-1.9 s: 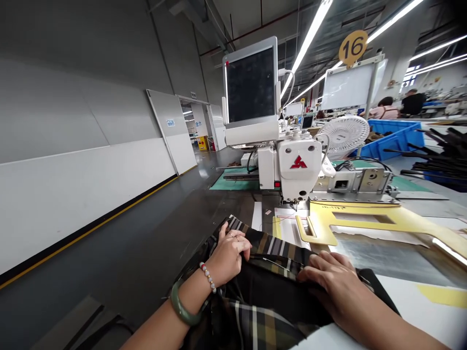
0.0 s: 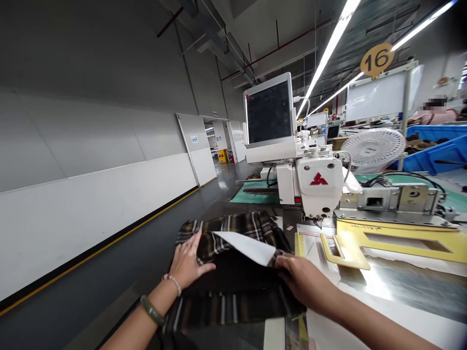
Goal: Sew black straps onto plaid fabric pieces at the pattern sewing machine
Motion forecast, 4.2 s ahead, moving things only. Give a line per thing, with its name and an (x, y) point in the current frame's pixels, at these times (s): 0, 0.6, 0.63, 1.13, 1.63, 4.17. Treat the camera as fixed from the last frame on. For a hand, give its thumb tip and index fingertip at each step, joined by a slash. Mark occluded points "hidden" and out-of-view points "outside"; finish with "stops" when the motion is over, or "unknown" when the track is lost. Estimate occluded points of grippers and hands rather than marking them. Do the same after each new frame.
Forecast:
plaid fabric piece with white lining: (237, 272) (237, 293) (237, 293) (234, 293) (241, 295) (463, 319)
left hand: (212, 266)/(204, 234) (174, 300)/(183, 295) (173, 303)/(182, 296) (155, 295)/(162, 287) (152, 304)/(160, 298) (323, 254)/(314, 254)
right hand: (287, 274)/(281, 280) (292, 310)/(270, 290) (296, 307)/(272, 289) (310, 319)/(273, 294) (328, 306)/(312, 293) (448, 242)/(444, 250)

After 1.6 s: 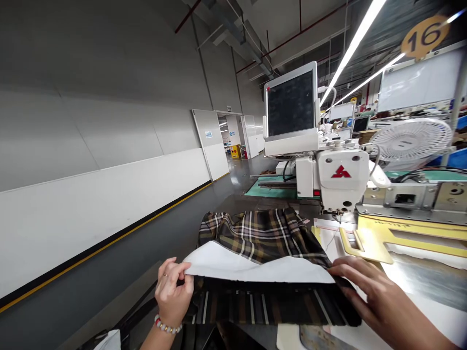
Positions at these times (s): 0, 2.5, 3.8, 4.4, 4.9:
plaid fabric piece with white lining: (259, 269) outside outside outside outside
left hand: (183, 269)/(190, 265) (340, 244)/(330, 244) (334, 229)/(328, 235) (336, 229)/(329, 234) (339, 229)/(329, 234)
right hand: (342, 286)/(327, 275) outside outside outside outside

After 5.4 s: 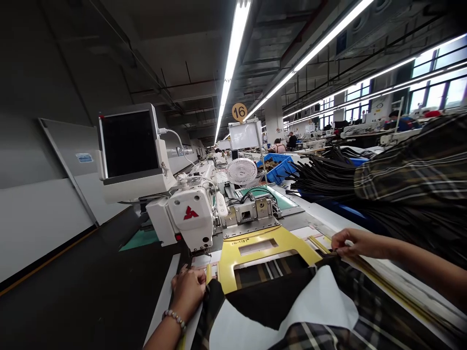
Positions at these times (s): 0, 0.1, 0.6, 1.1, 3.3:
plaid fabric piece with white lining: (285, 311) (288, 311) (289, 308) (286, 308) (283, 300)
right hand: (336, 251)/(340, 255) (334, 251)/(337, 254) (325, 243)/(326, 250) (324, 243)/(322, 249) (307, 240)/(323, 245)

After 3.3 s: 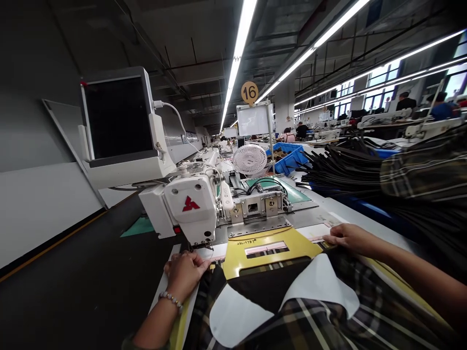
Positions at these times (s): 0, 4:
left hand: (207, 261)/(201, 269) (218, 260)/(217, 264)
right hand: (322, 239)/(340, 246) (331, 237)/(330, 237)

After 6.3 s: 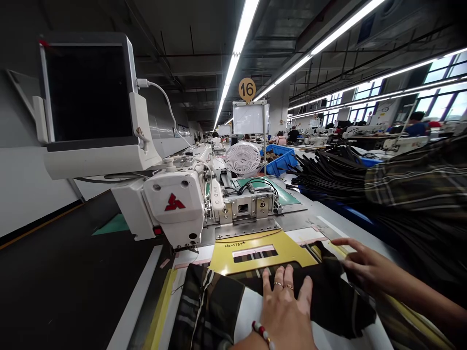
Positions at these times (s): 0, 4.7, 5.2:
plaid fabric piece with white lining: (277, 306) (296, 330) (289, 345)

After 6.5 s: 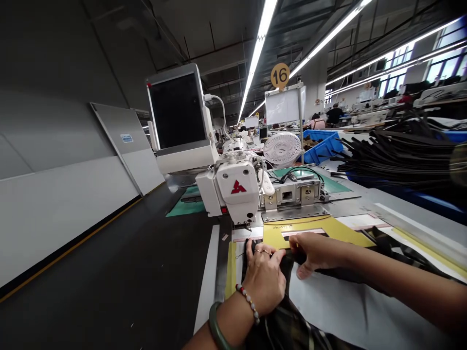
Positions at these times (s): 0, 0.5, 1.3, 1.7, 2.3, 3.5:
plaid fabric piece with white lining: (336, 301) (331, 302) (324, 295) (324, 298) (315, 296) (330, 283)
left hand: (281, 274)/(289, 252) (257, 278)/(265, 266) (256, 264)/(254, 243) (255, 263)/(252, 242) (246, 264)/(260, 254) (243, 263)/(261, 252)
right hand: (304, 281)/(297, 256) (276, 278)/(271, 266) (263, 270)/(257, 256) (262, 266)/(256, 254) (308, 271)/(301, 254) outside

